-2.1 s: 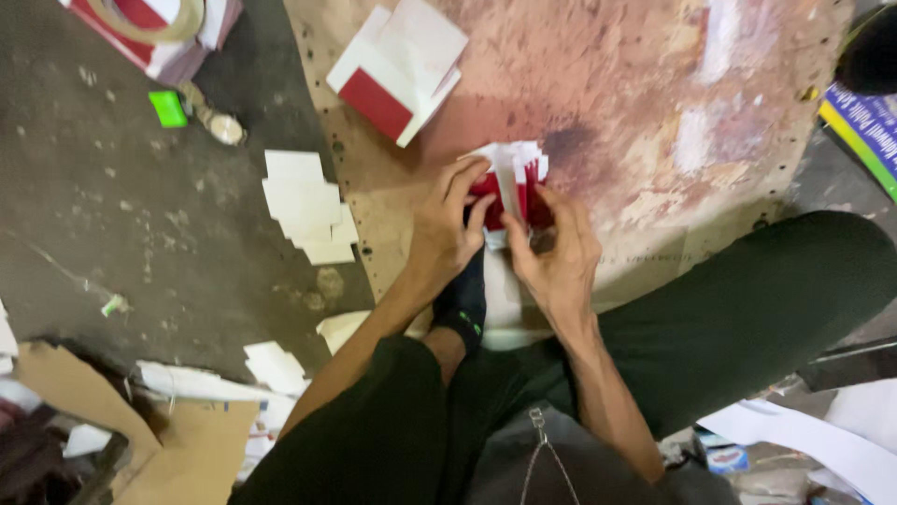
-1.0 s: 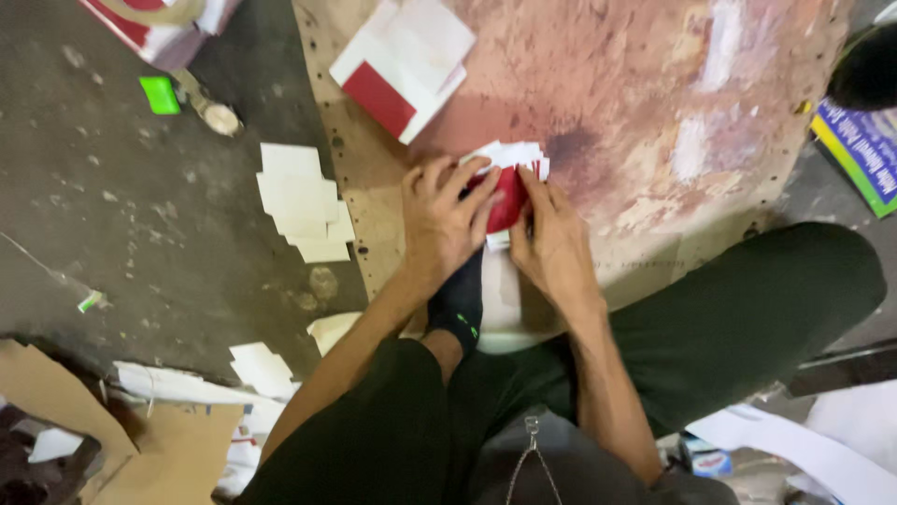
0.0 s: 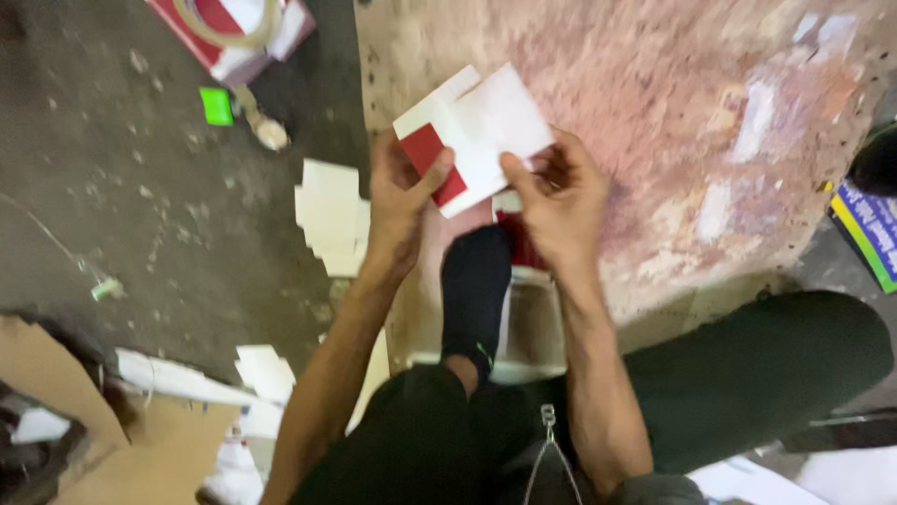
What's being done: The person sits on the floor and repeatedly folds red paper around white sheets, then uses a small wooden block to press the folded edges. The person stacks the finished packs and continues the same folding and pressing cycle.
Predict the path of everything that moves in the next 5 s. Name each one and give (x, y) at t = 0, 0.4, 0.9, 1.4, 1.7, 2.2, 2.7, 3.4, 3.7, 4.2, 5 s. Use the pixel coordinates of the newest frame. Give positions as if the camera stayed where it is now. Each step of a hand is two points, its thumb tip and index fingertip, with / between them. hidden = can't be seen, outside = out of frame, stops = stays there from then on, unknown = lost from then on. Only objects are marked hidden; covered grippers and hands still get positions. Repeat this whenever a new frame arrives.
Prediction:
stack of folded red and white paper cartons: (521, 238) (521, 238) (535, 245) (549, 251) (545, 253) (537, 240) (542, 239) (539, 247) (560, 213) (564, 207) (538, 219)
bunch of flat red and white carton blanks: (472, 137) (538, 218) (519, 220) (499, 221) (498, 216) (488, 203) (489, 203) (484, 228) (482, 212) (490, 221) (485, 249)
left hand: (455, 160)/(443, 140) (495, 246)/(514, 209) (492, 246)/(498, 209) (470, 225)/(470, 194) (477, 243)/(483, 221) (468, 236)/(470, 224) (476, 243)/(472, 235) (465, 244)/(457, 225) (469, 265)/(462, 251) (471, 271)/(463, 259) (478, 229)/(470, 212)
right hand: (503, 159)/(525, 132) (552, 218)/(564, 219) (524, 227)/(548, 218) (548, 313)/(550, 295) (552, 263)/(555, 243) (539, 274)/(543, 254) (538, 278)/(542, 258) (525, 276)/(535, 256) (521, 278)/(534, 251) (523, 269)/(538, 239) (520, 257)/(531, 233)

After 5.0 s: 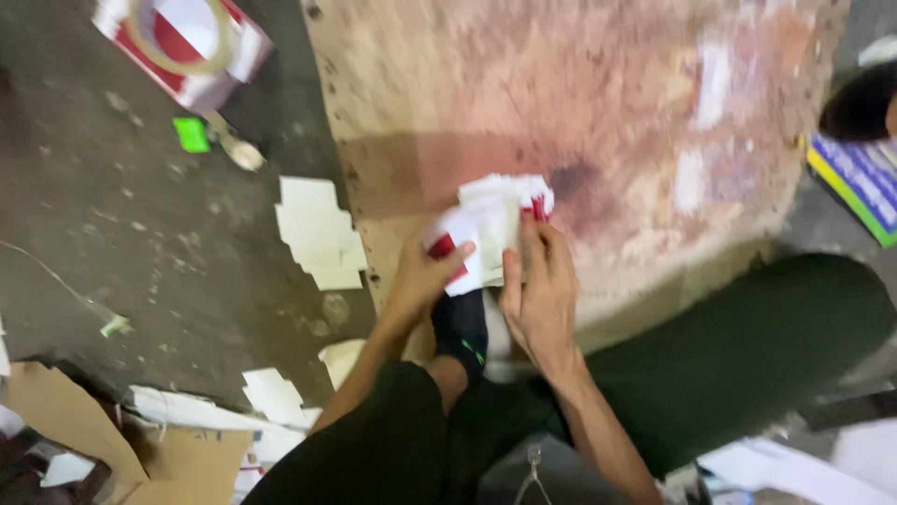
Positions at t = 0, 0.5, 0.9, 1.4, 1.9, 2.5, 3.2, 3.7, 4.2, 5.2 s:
stack of folded red and white paper cartons: (519, 210) (520, 204) (541, 178) (541, 174) (542, 184) (526, 222) (523, 218) (530, 208) (516, 209) (528, 213)
bunch of flat red and white carton blanks: (469, 244) (469, 238) (467, 188) (470, 194) (473, 203) (474, 237) (472, 234) (470, 219) (440, 180) (470, 192)
left hand: (461, 224)/(452, 207) (449, 231)/(437, 205) (457, 238)/(444, 227) (450, 215)/(436, 193) (454, 211)/(434, 184) (456, 233)/(447, 215) (460, 220)/(443, 207) (457, 216)/(446, 194) (445, 202)/(426, 199) (456, 208)/(453, 205)
right hand: (504, 250)/(514, 224) (504, 241)/(511, 214) (506, 239)/(515, 210) (504, 235)/(512, 206) (504, 238)/(515, 209) (505, 252)/(514, 217) (504, 258)/(509, 223) (498, 254)/(507, 226) (490, 260)/(503, 230) (508, 262)/(518, 232)

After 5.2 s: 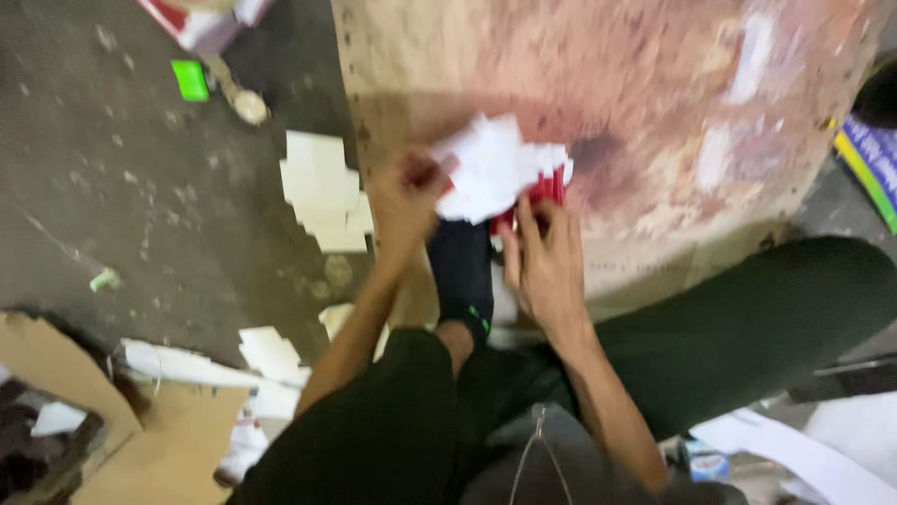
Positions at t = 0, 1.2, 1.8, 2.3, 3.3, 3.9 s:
stack of folded red and white paper cartons: (533, 191) (513, 235) (515, 194) (526, 202) (517, 197) (516, 183)
bunch of flat red and white carton blanks: (474, 168) (452, 213) (492, 223) (460, 175) (501, 230) hidden
left hand: (459, 185)/(455, 181) (456, 205)/(429, 198) (478, 211)/(466, 202) (467, 199)/(463, 185) (503, 232)/(492, 212) (498, 217)/(487, 172)
right hand: (512, 240)/(523, 210) (463, 143)/(483, 91) (516, 247)/(524, 209) (518, 236)/(526, 218) (538, 230)/(536, 211) (520, 235)/(522, 223)

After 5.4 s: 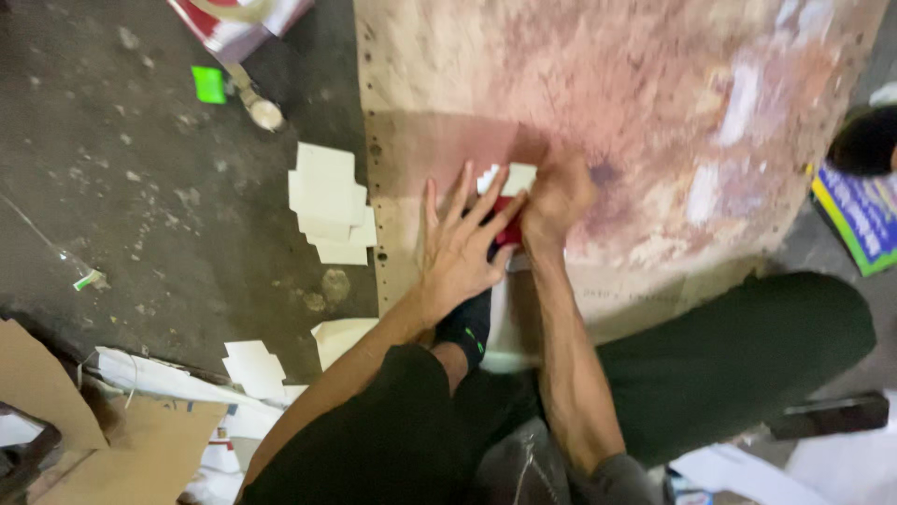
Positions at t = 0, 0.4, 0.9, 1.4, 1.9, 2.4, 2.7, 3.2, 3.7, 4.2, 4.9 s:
stack of folded red and white paper cartons: (510, 205) (534, 206) (516, 206) (560, 203) (504, 229) (548, 199) (548, 200) (561, 194) (528, 229) (530, 191) (512, 205)
left hand: (516, 244)/(522, 182) (524, 252)/(499, 161) (506, 229)/(507, 178) (512, 210)/(512, 180) (517, 234)/(523, 214) (550, 261)/(555, 166) (548, 255)/(561, 172) (522, 245)/(550, 178) (513, 232)/(517, 184) (515, 242)/(499, 156) (491, 209)/(495, 176)
right hand: (554, 160)/(551, 163) (579, 203)/(611, 186) (519, 249)/(548, 207) (549, 217)/(606, 162) (554, 220)/(563, 195) (636, 250)/(596, 189) (638, 248)/(606, 173) (519, 270)/(567, 208) (576, 182)/(587, 147) (595, 221)/(596, 151) (512, 255)/(541, 197)

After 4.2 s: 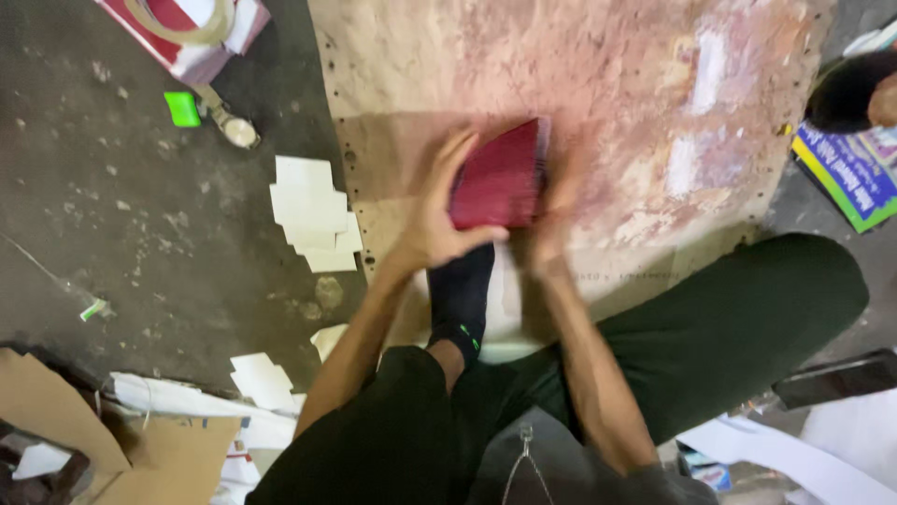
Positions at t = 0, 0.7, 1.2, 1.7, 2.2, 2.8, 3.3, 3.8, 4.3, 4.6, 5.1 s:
stack of folded red and white paper cartons: (499, 178) (483, 193) (484, 187) (485, 174) (486, 185) (489, 204) (495, 225) (492, 223) (474, 238) (480, 233) (499, 124)
left hand: (492, 230)/(465, 147) (468, 200)/(467, 168) (482, 209)/(463, 162) (479, 192)/(473, 164) (479, 204)/(480, 187) (471, 219)/(481, 185) (484, 221)/(489, 195) (481, 212)/(490, 188) (486, 214)/(495, 193) (488, 211)/(496, 184) (445, 167)/(467, 118)
right hand: (560, 200)/(561, 133) (489, 243)/(504, 182) (494, 220)/(567, 173) (487, 213)/(541, 157) (494, 213)/(524, 161) (500, 234)/(557, 162) (507, 211)/(521, 177) (503, 209)/(521, 170) (510, 207)/(514, 167) (524, 199)/(517, 161) (526, 144)/(555, 79)

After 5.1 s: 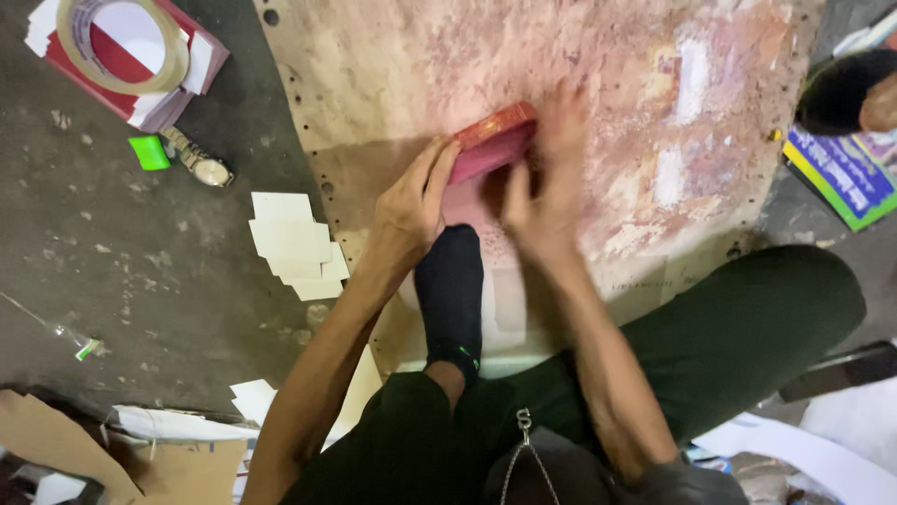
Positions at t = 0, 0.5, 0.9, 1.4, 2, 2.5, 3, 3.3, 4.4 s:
stack of folded red and white paper cartons: (488, 143) (498, 138) (561, 127) (574, 116) (590, 126) (594, 121) (595, 124) (596, 129) (608, 121)
round dark wooden pressing block: (851, 95) (851, 95) (851, 95) (851, 95) (851, 95) outside (841, 141) outside outside
colourful school booklet: (846, 163) (846, 163) (846, 163) (846, 163) (846, 163) outside outside outside outside
left hand: (436, 188)/(454, 139) (469, 163)/(481, 122) (547, 129)/(550, 101) (518, 137)/(533, 95) (531, 167)/(555, 127) (537, 162)/(561, 122) (536, 164)/(559, 122) (545, 169)/(561, 130) (535, 169)/(556, 106)
right hand: (518, 160)/(544, 96) (560, 153)/(603, 103) (520, 160)/(606, 91) (509, 150)/(601, 96) (679, 139)/(807, 86) outside (789, 167)/(794, 130) outside outside

